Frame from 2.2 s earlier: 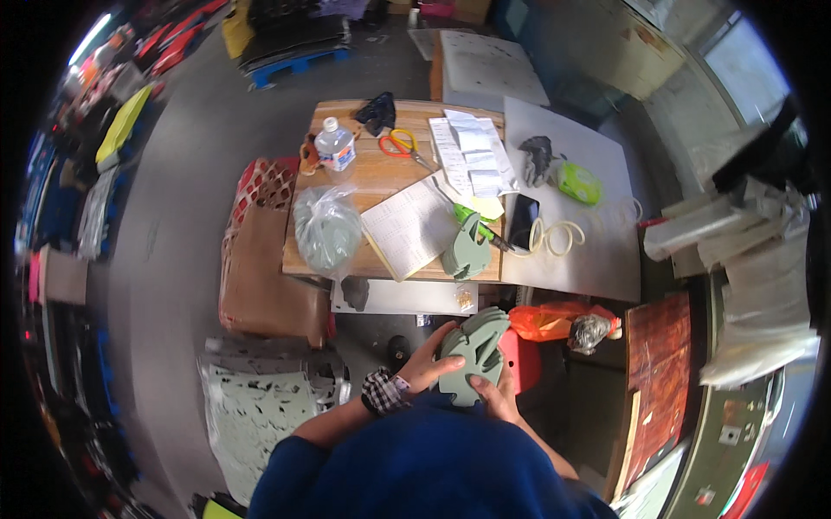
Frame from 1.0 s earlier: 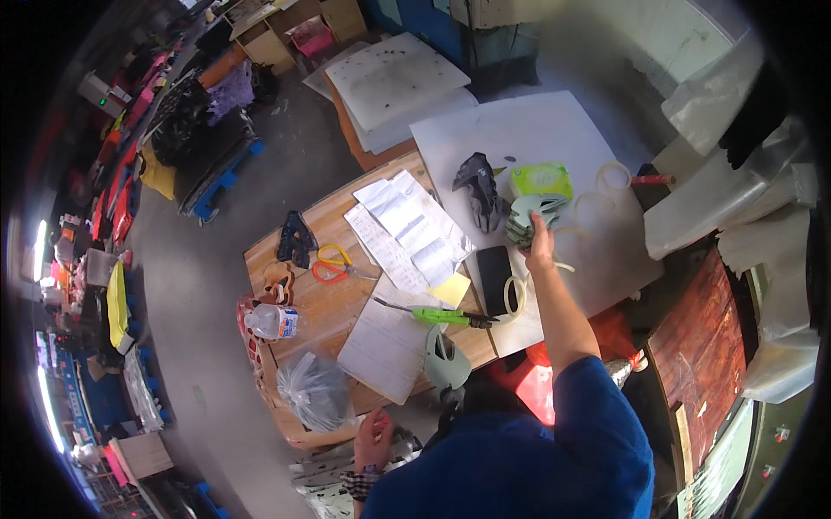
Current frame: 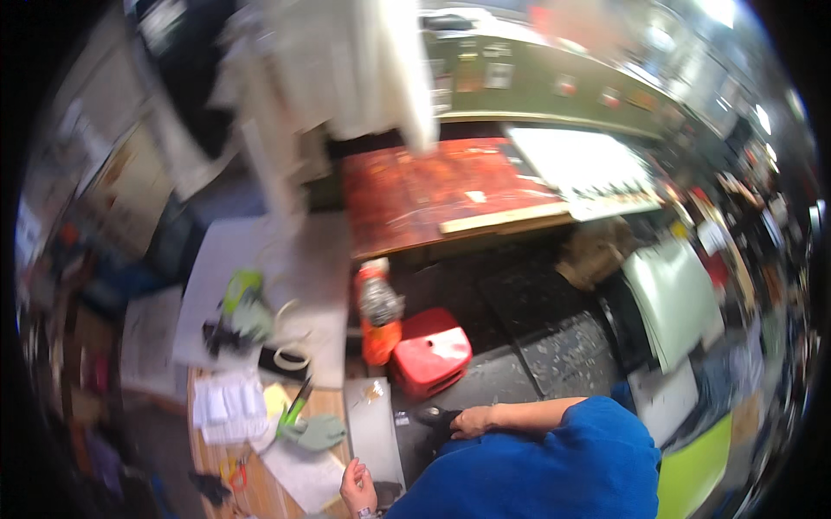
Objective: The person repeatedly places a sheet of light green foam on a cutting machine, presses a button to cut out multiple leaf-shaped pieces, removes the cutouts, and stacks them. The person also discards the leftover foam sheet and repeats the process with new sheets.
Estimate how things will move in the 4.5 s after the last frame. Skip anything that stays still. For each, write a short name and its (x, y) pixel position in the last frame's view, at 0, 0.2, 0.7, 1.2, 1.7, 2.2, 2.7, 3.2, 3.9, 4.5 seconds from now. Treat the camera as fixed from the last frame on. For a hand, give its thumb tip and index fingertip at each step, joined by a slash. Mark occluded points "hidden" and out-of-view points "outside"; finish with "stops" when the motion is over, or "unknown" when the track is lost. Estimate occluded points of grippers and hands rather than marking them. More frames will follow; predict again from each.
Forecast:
dark metal cutting die: hidden hidden (660, 190) (660, 190) (660, 190) (658, 189) (662, 189) (643, 161) (616, 163) (615, 165)
red wooden sliding board: (428, 188) (428, 188) (428, 188) (428, 188) (428, 188) (428, 188) (428, 188) (428, 188) (428, 188) (451, 185)
left hand: (364, 471)/(354, 460) (387, 433)/(381, 419) (570, 339)/(572, 323) (581, 264)/(580, 256) (540, 181)/(533, 163) (528, 183)/(524, 168) (524, 184)/(519, 170) (529, 184)/(524, 171) (532, 175)/(526, 162) (517, 169)/(511, 172)
right hand: (452, 437)/(452, 427) (473, 420)/(472, 406) (568, 350)/(562, 344) (596, 229)/(588, 231) (621, 217)/(617, 220) (652, 200)/(662, 198) (666, 194)/(665, 196) (653, 170)/(645, 167) (617, 173)/(623, 158) (615, 119)/(625, 117)

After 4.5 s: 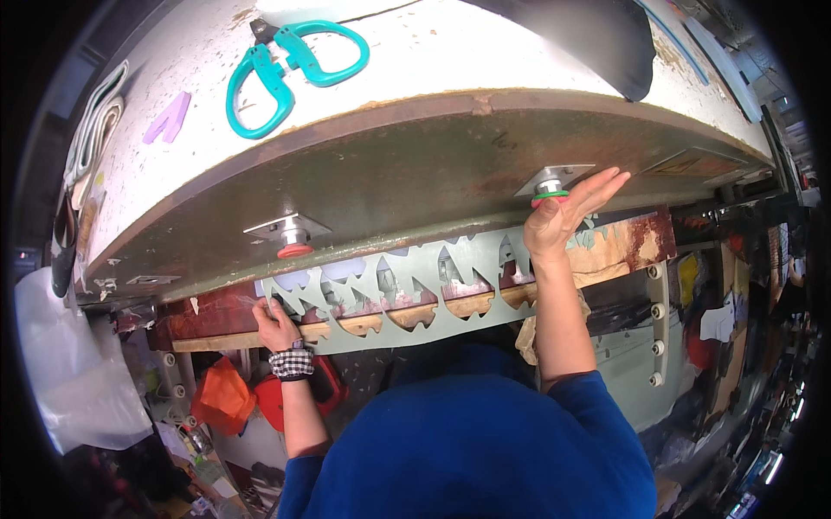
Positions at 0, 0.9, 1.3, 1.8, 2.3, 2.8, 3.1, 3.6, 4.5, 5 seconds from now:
dark metal cutting die: (523, 258) (517, 261) (594, 292) (461, 310) (326, 304) (325, 261) hidden hidden (334, 312) (486, 280)
light green foam sheet with cut holes: (403, 288) (407, 299) (413, 313) (413, 313) (413, 313) (401, 299) (375, 285) (411, 283) (308, 397) (308, 397)
red wooden sliding board: (214, 318) (225, 332) (221, 350) (221, 350) (221, 350) (223, 324) (224, 310) (215, 325) (222, 364) (222, 364)
left hand: (270, 301)/(267, 301) (281, 350)/(291, 355) (268, 347)/(259, 338) (314, 333)/(292, 318) (324, 346)/(301, 329) (300, 331)/(298, 332) (292, 292)/(294, 306) (297, 312)/(300, 321) (309, 329)/(315, 321) (319, 319)/(292, 306)
right hand: (542, 202)/(614, 164) (522, 290)/(552, 257) (619, 302)/(606, 276) (455, 358)/(477, 299) (329, 338)/(316, 297) (614, 188)/(662, 174) (594, 200)/(638, 170) (591, 249)/(591, 246) (339, 345)/(350, 279) (502, 296)/(506, 258)

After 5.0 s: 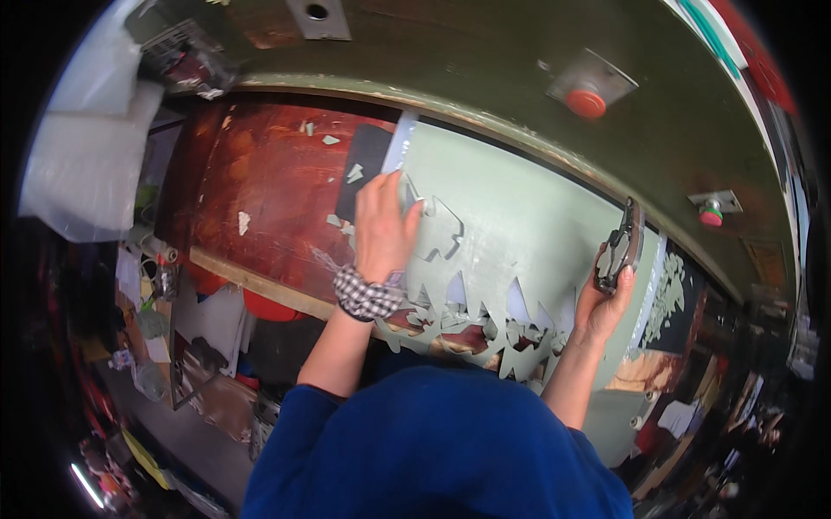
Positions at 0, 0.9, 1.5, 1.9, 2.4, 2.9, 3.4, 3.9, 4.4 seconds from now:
dark metal cutting die: (619, 249) (522, 167) (522, 167) (522, 167) (497, 221) (505, 238) (607, 270) (612, 281) (549, 222)
light green foam sheet with cut holes: (506, 253) (522, 224) (528, 223) (522, 232) (511, 259) (511, 259) (511, 259) (511, 259) (500, 251)
red wooden sliding board: (273, 195) (290, 160) (317, 122) (305, 145) (274, 197) (274, 197) (274, 197) (274, 197) (278, 172)
left hand: (424, 212)/(410, 180) (380, 218)/(374, 216) (393, 158)/(387, 169) (374, 196)/(372, 206) (363, 250)/(358, 239) (490, 262)/(478, 259) (451, 256)/(442, 258) (537, 351)/(552, 343) (359, 230)/(350, 215)
right hand: (626, 267)/(626, 245) (677, 211)/(716, 227) (655, 261)/(660, 267) (643, 291)/(650, 289) (480, 250)/(533, 204) (498, 270)/(539, 227) (629, 293)/(617, 262) (609, 313)/(630, 284) (553, 241)/(614, 213)

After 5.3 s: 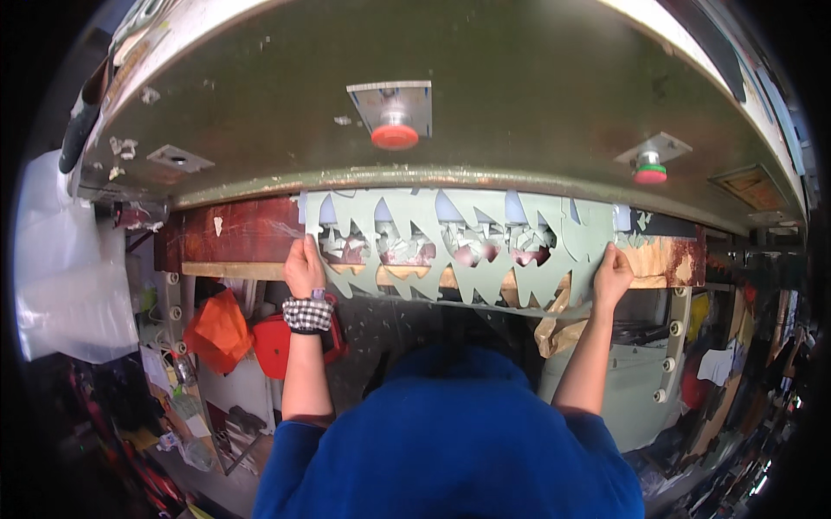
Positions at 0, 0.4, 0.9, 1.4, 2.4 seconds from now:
dark metal cutting die: (474, 224) (471, 218) (508, 257) (603, 292) (521, 254)
light green foam sheet with cut holes: (457, 249) (458, 263) (455, 279) stops
red wooden sliding board: (240, 236) (237, 261) (236, 286) stops
single light green foam cutout: hidden hidden (419, 299) (435, 287) (424, 265)
left hand: (306, 237)/(310, 250) (307, 288)/(314, 296) (413, 300)/(412, 289) (417, 286)/(409, 283) (378, 299)/(378, 295)
right hand: (611, 246)/(607, 249) (546, 258)/(582, 231) (503, 304)/(537, 248) (626, 322)/(613, 282) (514, 283)/(551, 233)

